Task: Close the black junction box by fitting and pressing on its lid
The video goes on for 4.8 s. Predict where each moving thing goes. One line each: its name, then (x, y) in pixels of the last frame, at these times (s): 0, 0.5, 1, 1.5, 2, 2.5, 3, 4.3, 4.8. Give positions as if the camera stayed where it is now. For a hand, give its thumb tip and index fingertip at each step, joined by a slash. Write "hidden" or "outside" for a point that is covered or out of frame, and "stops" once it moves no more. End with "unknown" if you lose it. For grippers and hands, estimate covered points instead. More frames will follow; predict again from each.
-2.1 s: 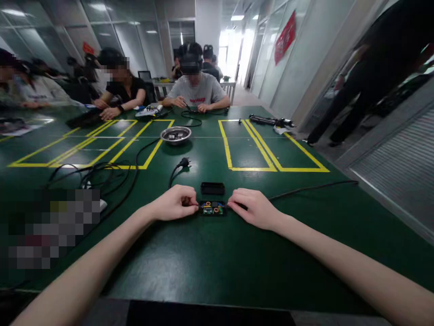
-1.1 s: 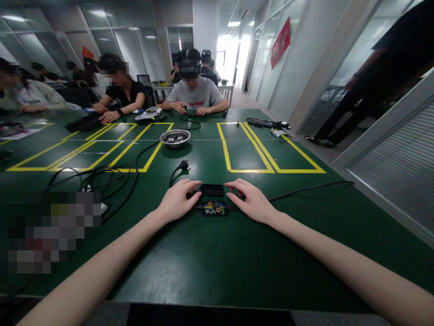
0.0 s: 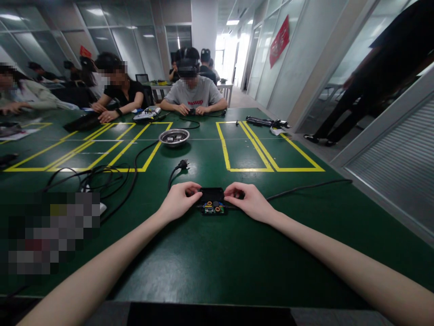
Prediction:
black junction box lid: (212, 194) (213, 194) (214, 194) (214, 194) (214, 195) (213, 199) (214, 202) stops
left hand: (202, 193)/(202, 191) (202, 194)/(202, 192) (204, 192)/(206, 188) (203, 193)/(203, 190) (204, 192)/(204, 191) (203, 190)/(203, 197) (207, 201)/(205, 202) (220, 201)/(205, 202) (215, 204)/(205, 205)
right hand: (224, 198)/(224, 197) (225, 195)/(222, 191) (225, 194)/(223, 190) (225, 195)/(223, 190) (225, 195)/(223, 190) (226, 202)/(223, 198) (229, 212)/(226, 209) (222, 211)/(222, 212) (221, 212)/(223, 209)

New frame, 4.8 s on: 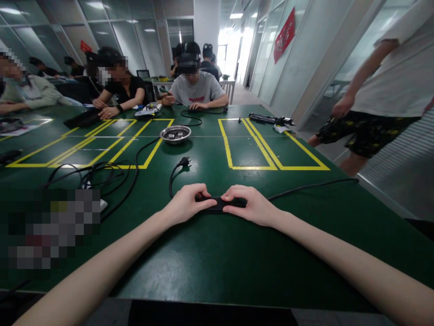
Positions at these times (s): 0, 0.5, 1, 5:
left hand: (217, 202)/(207, 203) (222, 210)/(206, 210) (225, 218)/(210, 211) (216, 215)/(222, 210)

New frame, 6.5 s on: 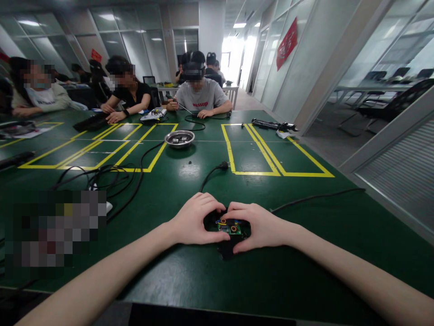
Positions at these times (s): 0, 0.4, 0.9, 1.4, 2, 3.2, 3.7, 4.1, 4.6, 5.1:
black junction box base: (227, 248) (230, 242) (220, 238) (221, 242) (219, 224) (217, 221) (216, 214) stops
black junction box lid: (214, 216) (225, 204) (226, 202) (225, 200) (220, 196) (215, 192) stops
circuit board with black power cord: (230, 226) (228, 221) (223, 217) (218, 218) (219, 209) (217, 215) (216, 209) stops
left hand: (231, 239)/(225, 214) (224, 246)/(226, 212) (213, 253)/(229, 208) (219, 241)/(227, 207) (217, 216)/(219, 204) (198, 214)/(196, 215) (199, 208)/(198, 210) (198, 211)/(197, 213) stops
right hand: (233, 252)/(221, 222) (236, 224)/(228, 217) (229, 220)/(227, 216) (225, 221)/(225, 218) (232, 208)/(231, 210) (233, 212)/(229, 213) (232, 206)/(229, 207) (232, 208)/(229, 208) (232, 207)/(229, 208) (235, 210)/(230, 212)

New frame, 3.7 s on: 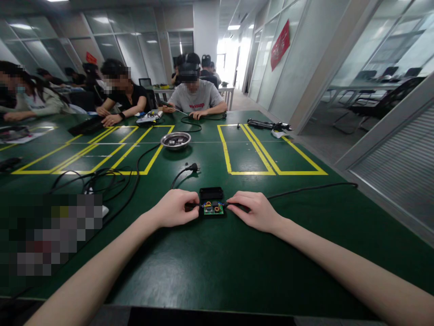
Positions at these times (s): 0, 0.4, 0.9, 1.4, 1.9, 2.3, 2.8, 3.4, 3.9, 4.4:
left hand: (196, 209)/(196, 211) (195, 212)/(195, 214) (194, 213)/(194, 217) (196, 213)/(195, 217) (197, 212)/(197, 214) (196, 210)/(196, 213) (199, 195)/(200, 191) (201, 195)/(200, 198) stops
right hand: (229, 206)/(226, 207) (229, 208)/(226, 209) (229, 207)/(226, 208) (231, 210)/(227, 212) (230, 209)/(229, 214) (230, 210)/(229, 213) (228, 207)/(225, 206) (228, 199)/(222, 196) (227, 197)/(225, 195) (226, 196)/(225, 197)

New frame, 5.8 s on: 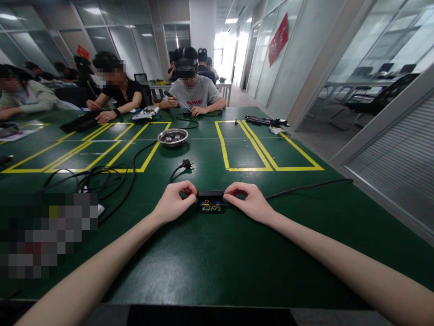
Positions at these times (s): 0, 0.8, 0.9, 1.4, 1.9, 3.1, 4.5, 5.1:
black junction box base: (212, 211) (212, 209) (212, 209) (213, 210) (214, 210) (218, 213) (226, 209) (225, 212)
black junction box lid: (211, 196) (212, 201) (212, 201) (213, 201) (214, 203) (218, 207) (226, 204) (225, 208)
left hand: (195, 196)/(196, 199) (200, 199)/(199, 202) (201, 200)/(201, 201) (205, 202)/(203, 201) (214, 206)/(208, 205) (219, 218)/(211, 213) (220, 211)/(220, 203) (220, 215)/(222, 202)
right hand: (224, 196)/(224, 199) (225, 208)/(224, 207) (225, 209)/(224, 207) (224, 210)/(218, 199) (218, 215)/(216, 204) (221, 218)/(226, 214) (226, 215)/(222, 205) (226, 219)/(224, 207)

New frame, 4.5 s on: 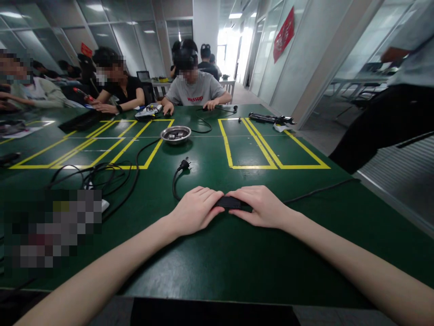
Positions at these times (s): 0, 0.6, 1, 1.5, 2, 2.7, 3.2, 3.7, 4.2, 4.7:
black junction box base: (229, 206) (228, 210) (265, 155) (315, 148) (307, 161) (301, 164) (300, 163) (288, 164) (234, 215) (235, 230)
black junction box lid: (229, 201) (228, 205) (265, 151) (315, 145) (307, 157) (297, 159) (297, 159) (285, 161) (227, 191) (219, 205)
circuit board with black power cord: hidden hidden hidden hidden hidden (304, 160) (318, 156) (303, 162) (237, 203) (231, 218)
left hand: (223, 209)/(223, 201) (223, 212)/(225, 200) (215, 207)/(225, 196) (215, 210)/(222, 203) (215, 212)/(221, 204) (215, 213)/(221, 205) (215, 214)/(220, 209) (214, 213)/(221, 210) (218, 215)/(223, 200) (230, 238)/(218, 206)
right hand: (229, 212)/(225, 202) (229, 216)/(227, 204) (264, 159)/(274, 160) (309, 151)/(319, 151) (303, 161)/(309, 160) (305, 158)/(310, 157) (305, 159)/(311, 157) (288, 164)/(295, 164) (235, 210)/(226, 201) (231, 226)/(222, 216)

